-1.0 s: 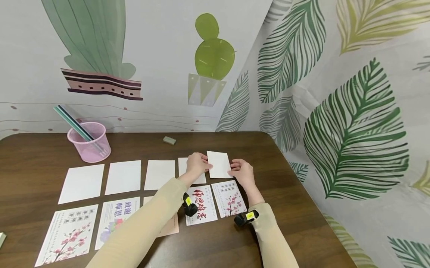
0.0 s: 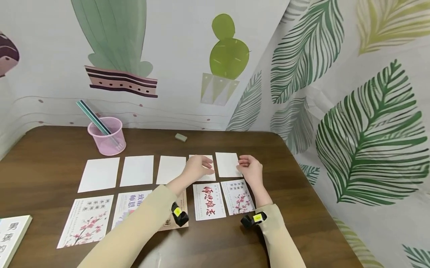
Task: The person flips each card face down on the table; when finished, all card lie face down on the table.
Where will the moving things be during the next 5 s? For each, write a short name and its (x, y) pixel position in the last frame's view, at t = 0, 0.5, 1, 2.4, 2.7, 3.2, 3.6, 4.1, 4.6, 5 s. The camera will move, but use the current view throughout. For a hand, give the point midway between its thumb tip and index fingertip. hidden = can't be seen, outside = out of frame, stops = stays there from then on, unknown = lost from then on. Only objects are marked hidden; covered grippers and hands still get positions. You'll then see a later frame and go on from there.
white card with pink plum blossoms: (87, 220) (87, 220) (87, 220) (87, 220) (87, 220) (83, 219) (83, 218) (82, 216) (90, 193) (94, 187)
left hand: (214, 167) (175, 173) (122, 181) (76, 194) (76, 194) (80, 196) (83, 206) (84, 204) (92, 179) (95, 174)
right hand: (239, 162) (200, 169) (140, 193) (102, 208) (102, 209) unknown

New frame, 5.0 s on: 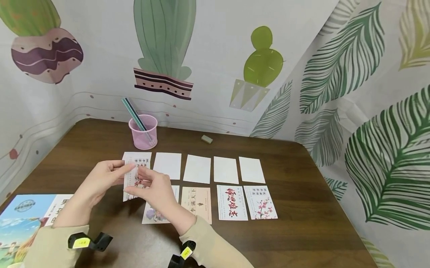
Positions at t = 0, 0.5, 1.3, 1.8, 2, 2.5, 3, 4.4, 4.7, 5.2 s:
white card with pink plum blossoms: (136, 176) (142, 180) (130, 187) (127, 194) (125, 197) (124, 200) (123, 201) (125, 206) stops
left hand: (134, 165) (137, 162) (115, 173) (115, 182) (114, 184) (113, 186) (114, 186) (156, 193) (157, 195) (156, 196)
right hand: (132, 177) (140, 175) (144, 185) (142, 189) (144, 187) (144, 190) (138, 196) (173, 186) (173, 190) (173, 191)

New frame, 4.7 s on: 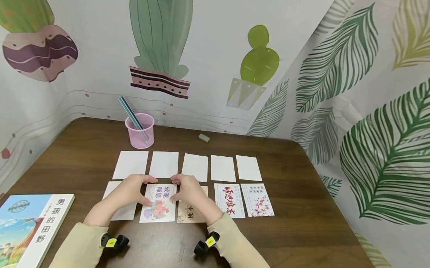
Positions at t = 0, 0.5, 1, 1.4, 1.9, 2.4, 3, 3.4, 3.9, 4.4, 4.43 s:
card with purple lettering and flower bouquet: (159, 203) (159, 203) (159, 203) (158, 203) (159, 204) (159, 200) (158, 198) (154, 189) (158, 175) (164, 169) (164, 169)
left hand: (155, 195) (154, 196) (152, 194) (151, 194) (152, 187) (155, 188) (156, 193) (150, 184) (153, 174) (160, 173) (160, 173)
right hand: (170, 189) (170, 190) (170, 191) (170, 190) (170, 190) (171, 189) (172, 188) (172, 177) (159, 177) (156, 178) (156, 177)

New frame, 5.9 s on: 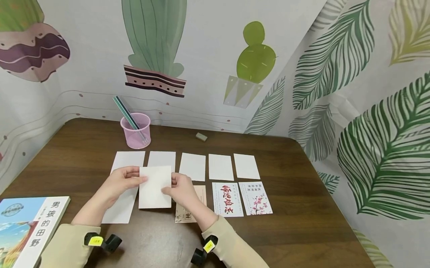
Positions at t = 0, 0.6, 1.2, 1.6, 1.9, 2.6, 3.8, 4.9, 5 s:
card with purple lettering and flower bouquet: (155, 187) (154, 198) (153, 202) (154, 202) stops
left hand: (144, 175) (146, 185) (145, 189) (146, 189) (146, 188) (171, 189) (184, 194) stops
right hand: (163, 186) (169, 184) (169, 186) (169, 187) (169, 185) (194, 183) (203, 191) stops

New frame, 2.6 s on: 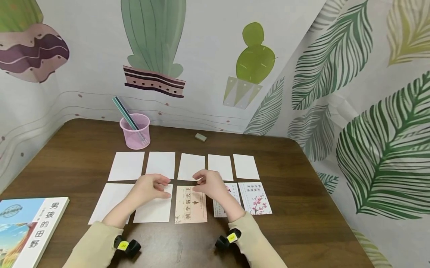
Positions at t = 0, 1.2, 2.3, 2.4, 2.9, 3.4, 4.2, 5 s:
peach card with brown lettering: (191, 204) (191, 204) (190, 204) (191, 204) (190, 203) (191, 200) (191, 198) (190, 185)
left hand: (170, 190) (184, 195) (183, 194) (183, 193) (184, 192) (185, 193) (187, 194) (186, 179)
right hand: (193, 184) (203, 191) (203, 192) (203, 193) (201, 190) (202, 191) (203, 189) (190, 183)

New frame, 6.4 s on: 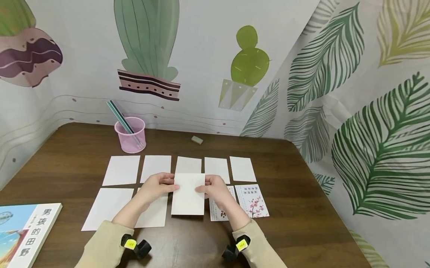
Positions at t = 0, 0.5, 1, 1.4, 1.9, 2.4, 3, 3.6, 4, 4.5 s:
peach card with brown lettering: (188, 194) (187, 201) (186, 205) stops
left hand: (177, 181) (177, 189) (177, 193) (176, 194) (179, 191) (205, 193) (216, 194) stops
right hand: (196, 187) (195, 191) (198, 191) (197, 191) (201, 187) (230, 185) (233, 189) (233, 191) (232, 186) (226, 195)

